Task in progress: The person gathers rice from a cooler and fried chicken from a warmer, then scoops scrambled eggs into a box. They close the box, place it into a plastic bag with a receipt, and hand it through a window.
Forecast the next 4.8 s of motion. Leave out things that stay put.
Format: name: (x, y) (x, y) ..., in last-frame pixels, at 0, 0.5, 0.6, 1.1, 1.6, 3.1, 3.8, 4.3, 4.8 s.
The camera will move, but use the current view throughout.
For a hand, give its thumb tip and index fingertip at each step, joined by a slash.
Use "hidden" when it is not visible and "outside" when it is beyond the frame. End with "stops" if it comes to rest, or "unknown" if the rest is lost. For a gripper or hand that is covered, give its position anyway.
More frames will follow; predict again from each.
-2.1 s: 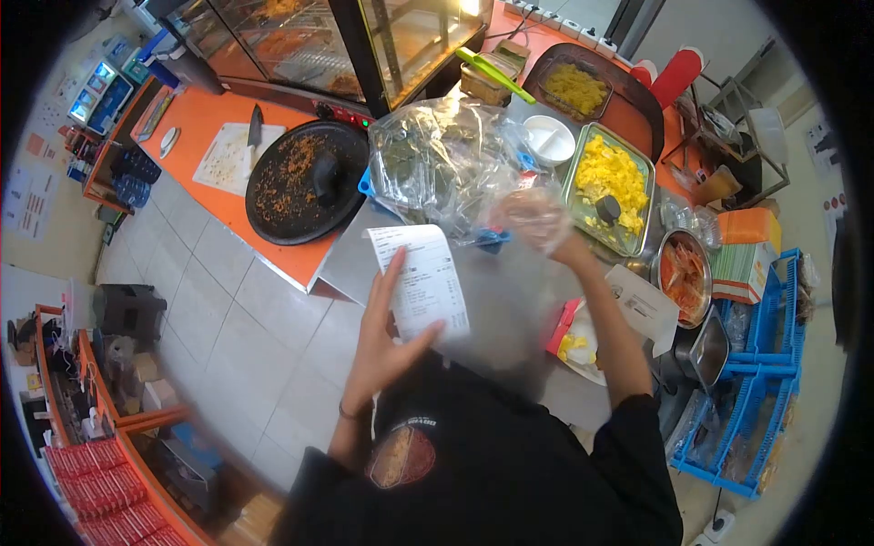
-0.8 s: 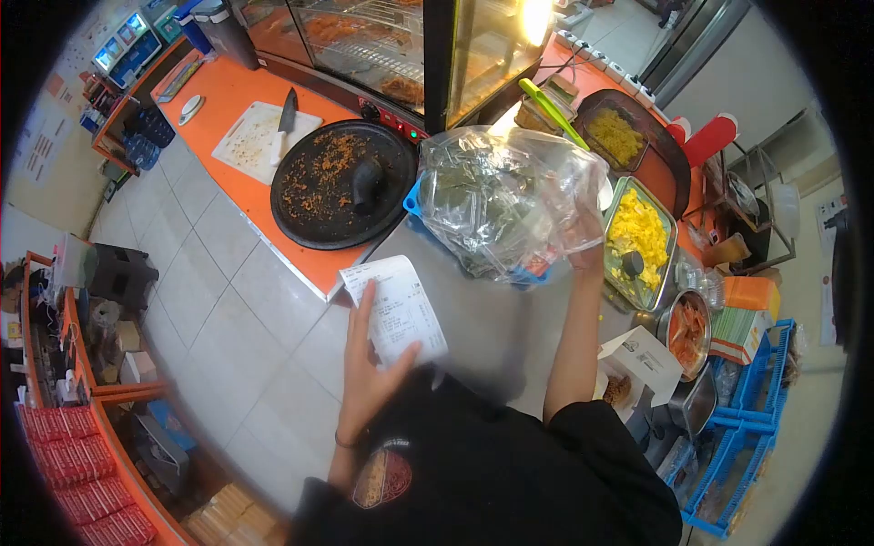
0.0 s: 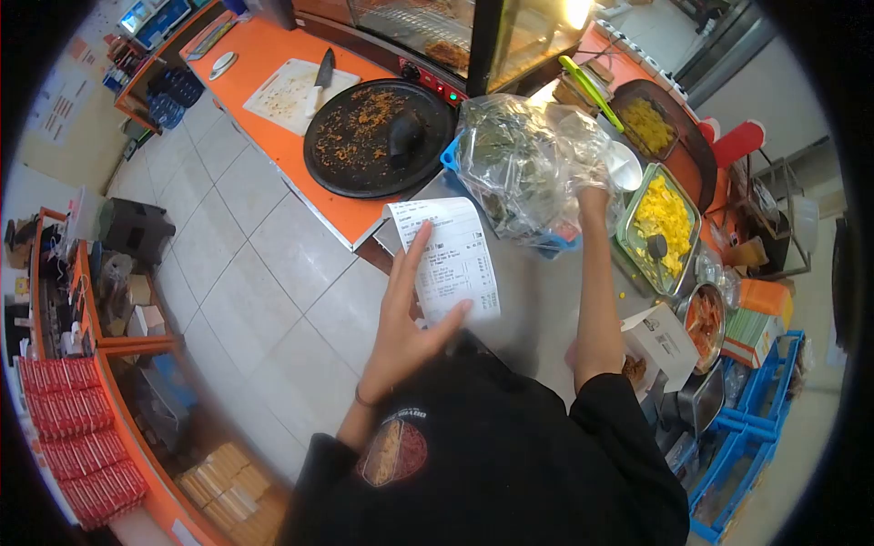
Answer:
white paper receipt: (448, 261) (524, 244) (541, 248) (579, 262) (595, 285) (573, 370) stops
small green sauce packet: hidden (734, 423) (696, 420) (615, 357) (619, 346) (618, 316) stops
left hand: (466, 303)/(428, 220) (530, 286)/(526, 198) (546, 288)/(551, 203) (575, 293)/(597, 219) (589, 317)/(618, 248) (564, 388)/(559, 356) (612, 454)/(618, 447) (613, 455)/(614, 448) (606, 449)/(607, 443)
right hand: (576, 161)/(579, 152) (712, 376)/(731, 374) (676, 380)/(696, 376) (611, 346)/(621, 337) (615, 366)/(621, 366) (640, 408)/(657, 399) (680, 439)/(679, 417) (680, 447)/(681, 426) (681, 429)/(683, 416)

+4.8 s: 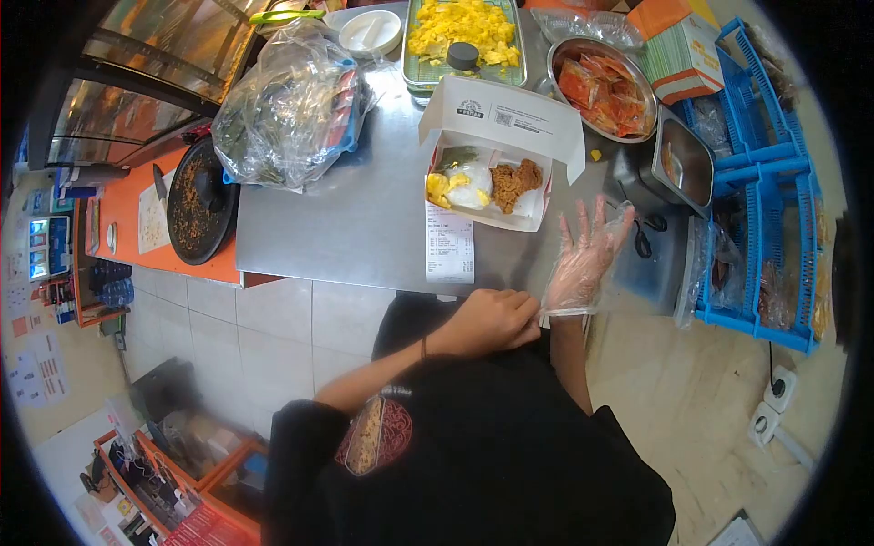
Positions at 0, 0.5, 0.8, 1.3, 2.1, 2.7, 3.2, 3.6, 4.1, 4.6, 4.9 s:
white paper receipt: (449, 246) (449, 246) (449, 246) (449, 246) (449, 246) (449, 246) (452, 245) (450, 246) (450, 248) (451, 266) hidden
red and white meal box: (493, 165) (493, 165) (493, 165) (493, 165) (493, 165) (496, 165) (495, 167) (495, 169) (496, 169) (509, 211) (528, 324)
small green sauce packet: (457, 156) (457, 156) (457, 156) (457, 156) (457, 156) (457, 156) (457, 156) (457, 156) (457, 156) (469, 194) (501, 278)
left hand: (533, 316)/(524, 309) (530, 311)/(522, 301) (535, 327)/(524, 318) (526, 328)/(515, 284) (328, 230)/(308, 230) (390, 231)/(369, 224) (448, 257)/(419, 235) (455, 268)/(421, 235) (449, 268)/(418, 236) (451, 246)/(448, 210) (465, 295)/(491, 283)
right hand: (616, 232)/(631, 207) (628, 284)/(666, 233) (632, 296)/(677, 241) (564, 235)/(624, 185) (368, 291)/(355, 250) (544, 205)/(556, 198) (536, 215)/(546, 215) (535, 218)/(543, 219) (536, 217)/(545, 219) (560, 264)/(569, 246) (538, 383)/(561, 369)

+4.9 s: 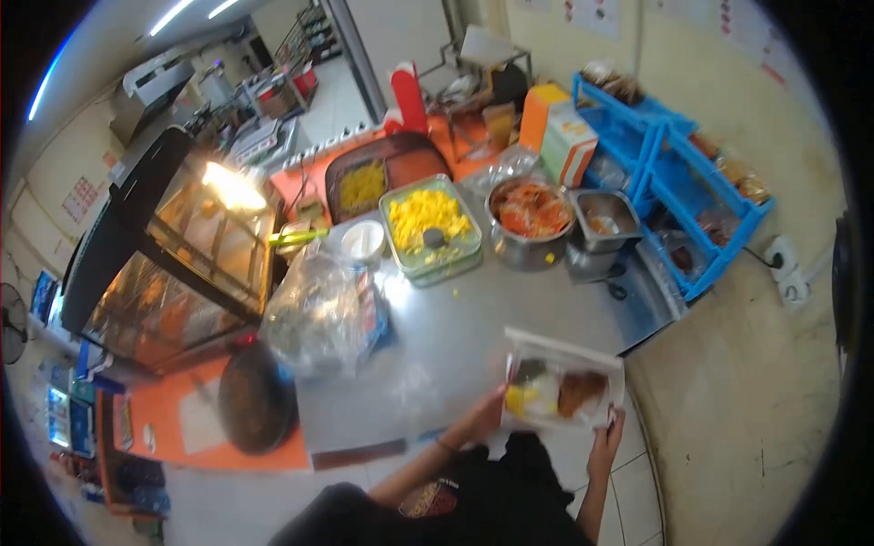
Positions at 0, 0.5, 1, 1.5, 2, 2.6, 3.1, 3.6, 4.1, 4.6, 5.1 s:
red and white meal box: (563, 386) (600, 542) hidden hidden hidden hidden hidden hidden hidden hidden hidden
small green sauce packet: (529, 370) (589, 513) outside hidden hidden hidden hidden hidden hidden hidden hidden
left hand: (508, 387)/(523, 376) (580, 520)/(590, 518) unknown
right hand: (598, 426)/(609, 405) outside unknown

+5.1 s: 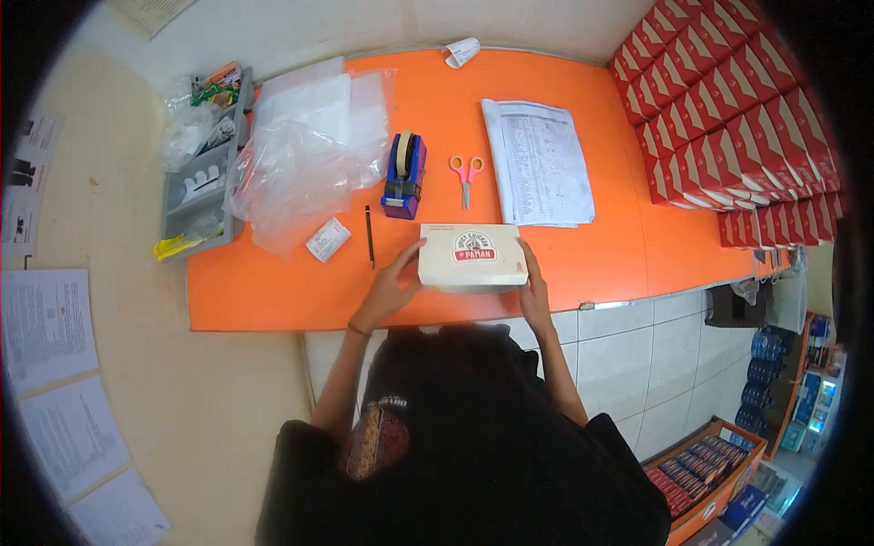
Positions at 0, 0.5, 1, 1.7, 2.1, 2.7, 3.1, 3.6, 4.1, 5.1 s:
clear plastic carrier bag: hidden hidden hidden (289, 93) (252, 48) (288, 159) (409, 264) (525, 347) (526, 388) (529, 387)
left hand: (423, 273)/(421, 236) (446, 286)/(436, 252) (417, 277)/(422, 261) (283, 102)/(278, 102) (229, 28)/(225, 29) (267, 235)/(267, 212) (267, 270)/(299, 240) (509, 350)/(496, 343) (516, 380)/(507, 367) (514, 389)/(508, 377)
right hand: (518, 268)/(524, 238) (495, 290)/(507, 261) (507, 283)/(502, 280) (519, 337)/(519, 334) (459, 188)/(469, 173) (312, 11)/(294, 41) (621, 250)/(596, 231) (551, 389)/(550, 377) (520, 410)/(534, 393) (526, 406)/(529, 400)

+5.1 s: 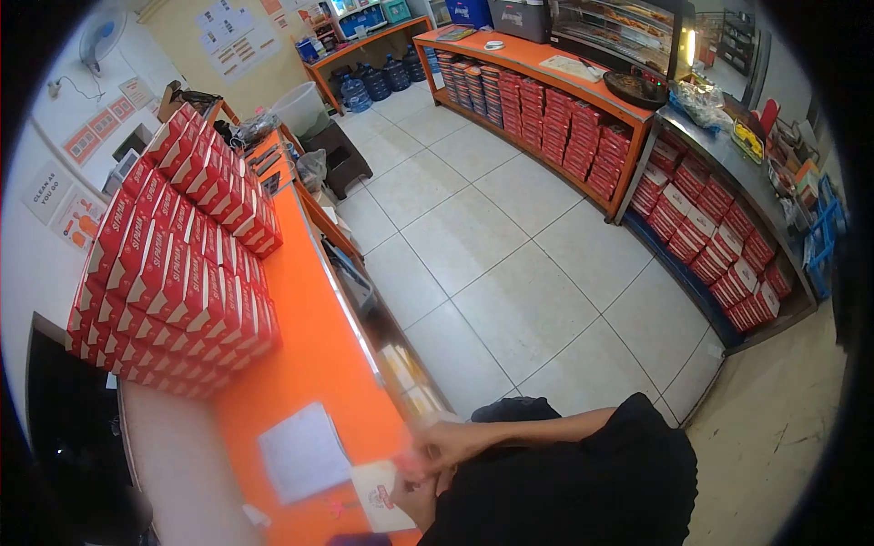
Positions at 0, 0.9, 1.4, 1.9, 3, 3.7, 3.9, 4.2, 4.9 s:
red and white meal box: (384, 494) (384, 494) (384, 494) (384, 494) (391, 526) (425, 542) outside outside (385, 497)
clear plastic carrier bag: (415, 461) (367, 471) (362, 522) outside outside outside outside outside (376, 510)
left hand: (429, 463)/(418, 479) (353, 530)/(353, 537) outside outside outside outside outside outside/(384, 536) outside
right hand: (422, 468)/(426, 456) (354, 411)/(332, 399) (326, 459)/(313, 456) (343, 499)/(326, 497) (354, 545)/outside outside outside outside (360, 501)/(356, 507)

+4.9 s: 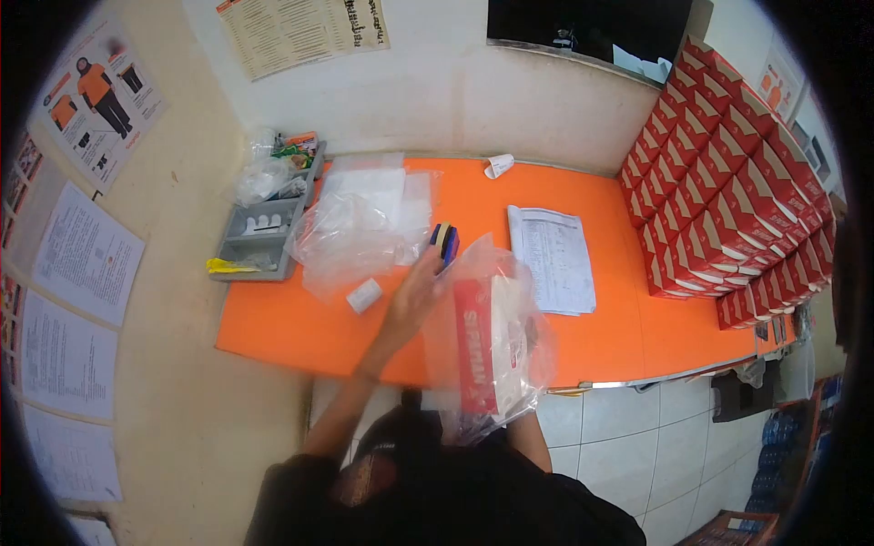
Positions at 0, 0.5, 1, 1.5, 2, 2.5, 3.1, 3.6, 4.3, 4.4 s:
red and white meal box: (489, 343) (482, 337) (471, 331) stops
clear plastic carrier bag: (489, 339) (488, 346) (499, 337) (474, 310) (462, 302) stops
wrapped white plastic spoon: hidden hidden hidden hidden (242, 224) (259, 219) (254, 222) (259, 217) (309, 258) (318, 270)
left hand: (435, 292)/(437, 265) (460, 354)/(474, 350) (475, 291)/(479, 275) (406, 289)/(421, 269) (262, 225)/(260, 222) (257, 209)/(252, 209) (267, 222)/(261, 218) (244, 201)/(244, 206) (299, 250)/(316, 249) (305, 260)/(323, 258)
right hand: (509, 334)/(500, 317) (509, 324)/(507, 316) (527, 389)/(518, 382) (573, 294)/(568, 280) (554, 325)/(570, 312) (538, 347)/(547, 339) (504, 303)/(528, 294) (515, 326)/(538, 316) (312, 265)/(332, 230) (327, 266)/(335, 255)

